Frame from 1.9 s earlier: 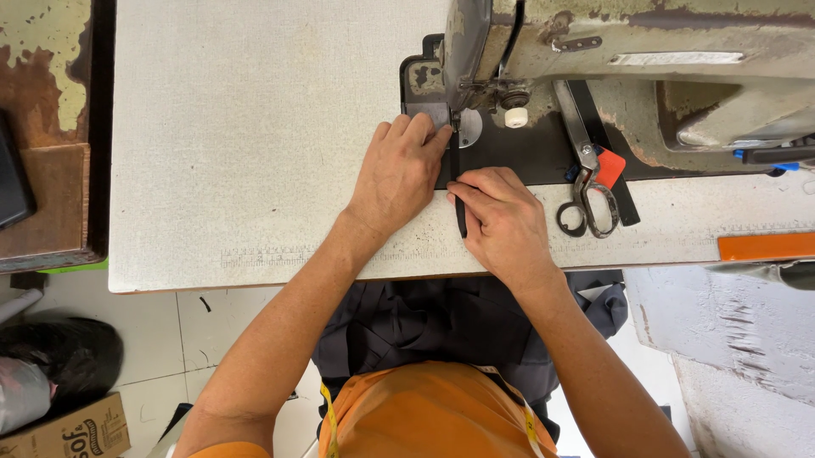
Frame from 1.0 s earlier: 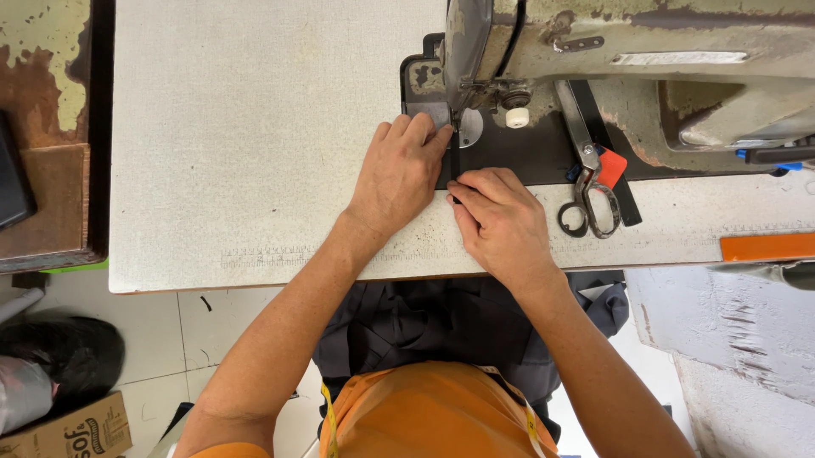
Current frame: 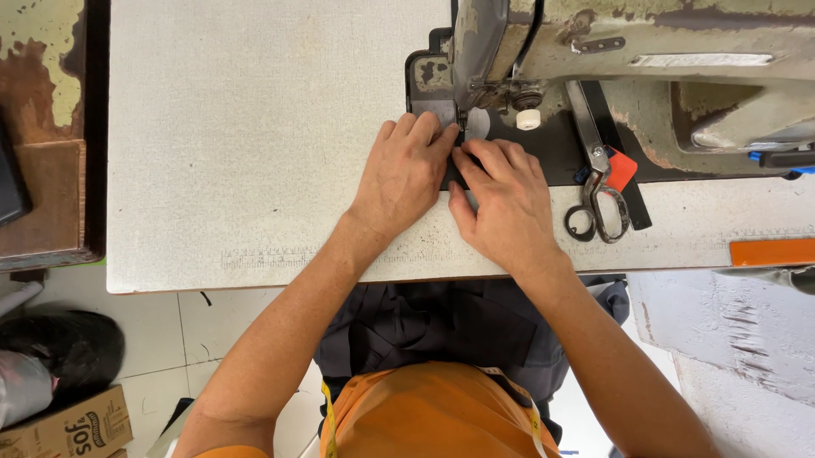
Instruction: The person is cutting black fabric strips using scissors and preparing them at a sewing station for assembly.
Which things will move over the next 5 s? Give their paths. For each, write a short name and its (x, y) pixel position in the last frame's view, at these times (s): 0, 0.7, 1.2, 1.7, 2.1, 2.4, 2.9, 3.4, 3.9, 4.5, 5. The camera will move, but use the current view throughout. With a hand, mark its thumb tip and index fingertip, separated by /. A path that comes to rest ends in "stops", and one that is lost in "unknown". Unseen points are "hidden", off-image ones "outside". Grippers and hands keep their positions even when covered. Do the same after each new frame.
metal tailor scissors: (597, 174) (597, 174) (597, 174) (597, 174) (591, 199) (479, 297) (423, 267) (589, 291) (562, 333) (526, 322) (445, 301)
long narrow black fabric strip: (460, 140) (450, 8) outside (404, 6) (390, 36) (376, 45) (394, 87) (273, 236) (487, 223) (454, 233) (439, 237)
left hand: (443, 148)/(456, 130) (443, 142)/(454, 126) (457, 85)/(456, 94) (436, 112)/(425, 114) (367, 130)/(369, 127) (371, 166)/(376, 167) (390, 187)/(399, 190) (198, 378)/(196, 397) (466, 228)/(479, 218) (416, 235)/(415, 255) (419, 238)/(418, 259)
right hand: (453, 182)/(456, 156) (523, 157)/(521, 137) unknown

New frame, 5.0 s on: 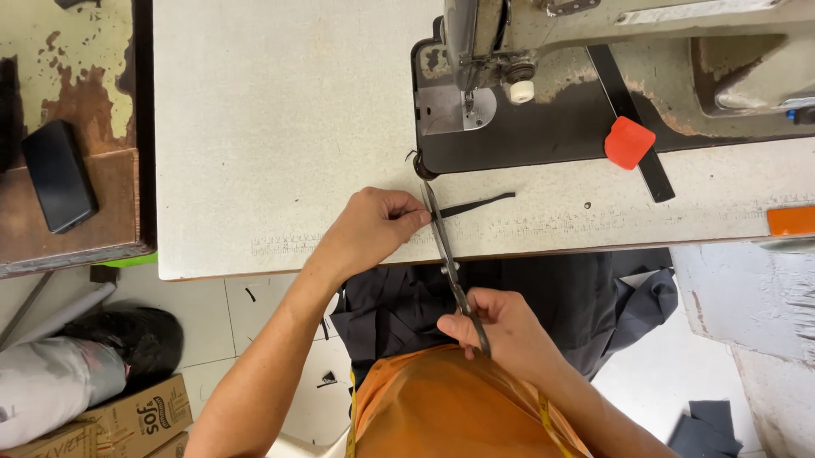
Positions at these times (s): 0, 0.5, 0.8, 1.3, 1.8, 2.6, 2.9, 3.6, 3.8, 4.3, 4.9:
metal tailor scissors: (452, 274) (491, 301) (529, 322) (529, 319) (515, 333) (546, 311) (529, 311) (530, 315) (504, 311) (548, 299) (538, 309)
long narrow black fabric strip: (446, 212) (444, 225) (509, 217) (462, 221) (457, 219) (503, 215) (504, 211) (459, 218) (485, 235) (506, 213) (459, 222)
left hand: (426, 215)/(426, 235) (436, 224)/(453, 222) (491, 219)/(497, 218) (429, 220)/(432, 222) (423, 218)/(427, 227) (494, 221)/(503, 207) (494, 217)/(497, 210) (423, 221)/(428, 226) (468, 235)/(472, 248) (498, 218)/(511, 203) (424, 229)/(428, 227)
right hand: (441, 322)/(469, 338) (484, 349)/(515, 373) (529, 364)/(553, 398) (538, 352)/(555, 390) (508, 377)/(526, 399) (543, 354)/(568, 385) (537, 347)/(559, 380) (529, 359)/(548, 389) (498, 368)/(520, 377) (541, 342)/(570, 378) (541, 344)/(564, 378)

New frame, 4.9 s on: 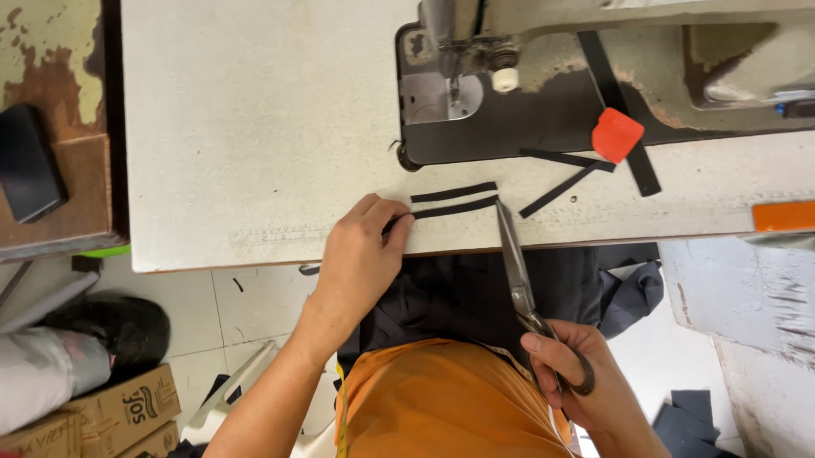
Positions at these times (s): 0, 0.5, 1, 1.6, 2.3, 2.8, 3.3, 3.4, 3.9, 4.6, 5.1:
metal tailor scissors: (523, 300) (497, 312) (542, 275) (523, 299) (500, 319) (547, 271) (523, 296) (524, 294) (524, 298) (505, 285) (508, 287)
long narrow black fabric strip: (443, 211) (452, 211) (490, 207) (457, 210) (462, 209) (484, 210) (393, 234) (486, 197) (436, 207) (457, 205) (433, 207)
left hand: (407, 219)/(411, 216) (426, 221)/(433, 229) (484, 209)/(495, 204) (431, 216)/(434, 211) (427, 223)/(432, 234) (501, 207)/(505, 208) (485, 200)/(486, 196) (480, 205)/(479, 192) (409, 221)/(413, 215) (426, 214)/(431, 217) (398, 213)/(399, 205)
right hand: (525, 336)/(546, 371) (488, 365)/(509, 378) (519, 320)/(552, 355) (524, 335)/(545, 368) (494, 371)/(515, 388) (525, 318)/(556, 353) (526, 333)/(550, 368) (527, 331)/(550, 364) (527, 337)/(549, 372) (512, 321)/(530, 359) (518, 319)/(531, 354)

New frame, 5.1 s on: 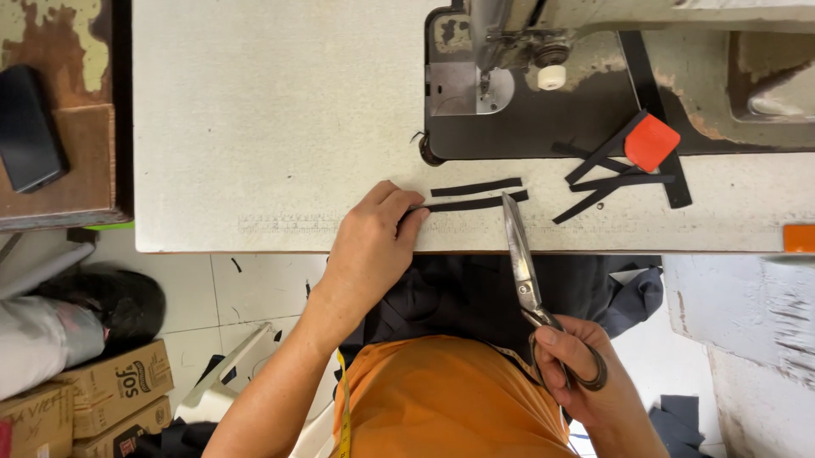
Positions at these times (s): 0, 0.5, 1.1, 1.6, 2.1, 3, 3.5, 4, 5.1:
metal tailor scissors: (528, 293) (491, 315) (548, 292) (378, 215) (310, 154) stops
long narrow black fabric strip: (458, 206) (447, 225) (547, 208) hidden hidden hidden hidden hidden hidden
short black fabric strip: (476, 187) (476, 187) (476, 187) (476, 187) (532, 171) (507, 169) hidden hidden hidden
bunch of short black fabric strips: (607, 172) (607, 172) (607, 172) (607, 172) (586, 178) (582, 146) (602, 128) (639, 171) (620, 209)
left hand: (422, 210)/(422, 202) (451, 222)/(454, 236) (517, 209)/(522, 215) (351, 346)/(348, 330) (496, 204)/(503, 176) (488, 170)/(486, 170) (588, 144)/(589, 140) (641, 185)/(638, 160) (562, 183)/(582, 160)
right hand: (537, 327)/(547, 362) (485, 365)/(502, 374) (506, 327)/(536, 348) (376, 248)/(410, 248) (584, 196)/(559, 148) (591, 161)/(600, 156) (623, 130)/(603, 139) (650, 173)/(621, 170) (600, 227)/(596, 222)

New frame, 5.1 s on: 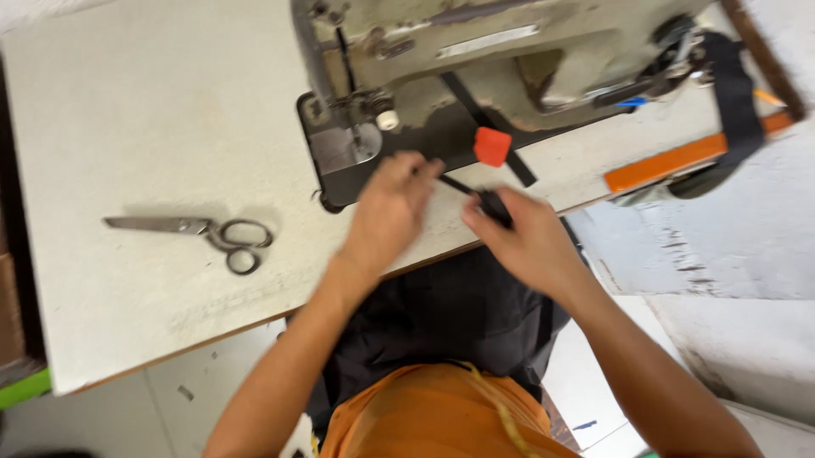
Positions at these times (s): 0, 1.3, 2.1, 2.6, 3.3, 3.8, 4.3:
metal tailor scissors: (199, 228) (199, 228) (199, 228) (199, 228) (225, 225) hidden hidden
bunch of short black fabric strips: (486, 204) (703, 89) (703, 89) (703, 89) (703, 89) (703, 89) hidden
wide black fabric band: (736, 102) (770, 112) hidden hidden hidden hidden hidden
left hand: (429, 197)/(436, 175) (499, 288)/(503, 269) (386, 322)/(396, 302) (178, 264)/(163, 249) (151, 280)/(145, 263) (239, 259)/(241, 247) (387, 300)/(378, 279)
right hand: (467, 220)/(467, 218) (748, 32)/(743, 49) unknown

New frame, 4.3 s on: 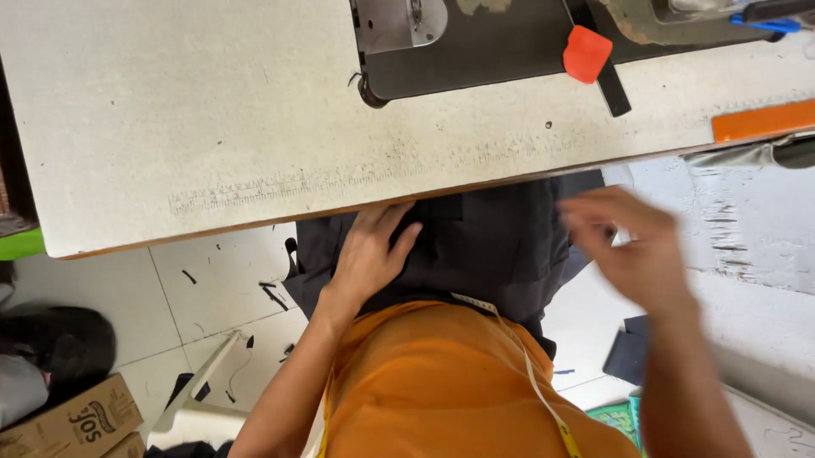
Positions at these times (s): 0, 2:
left hand: (418, 226)/(412, 202) (462, 419)/(489, 389)
right hand: (582, 213)/(575, 207) (603, 210)/(608, 207)

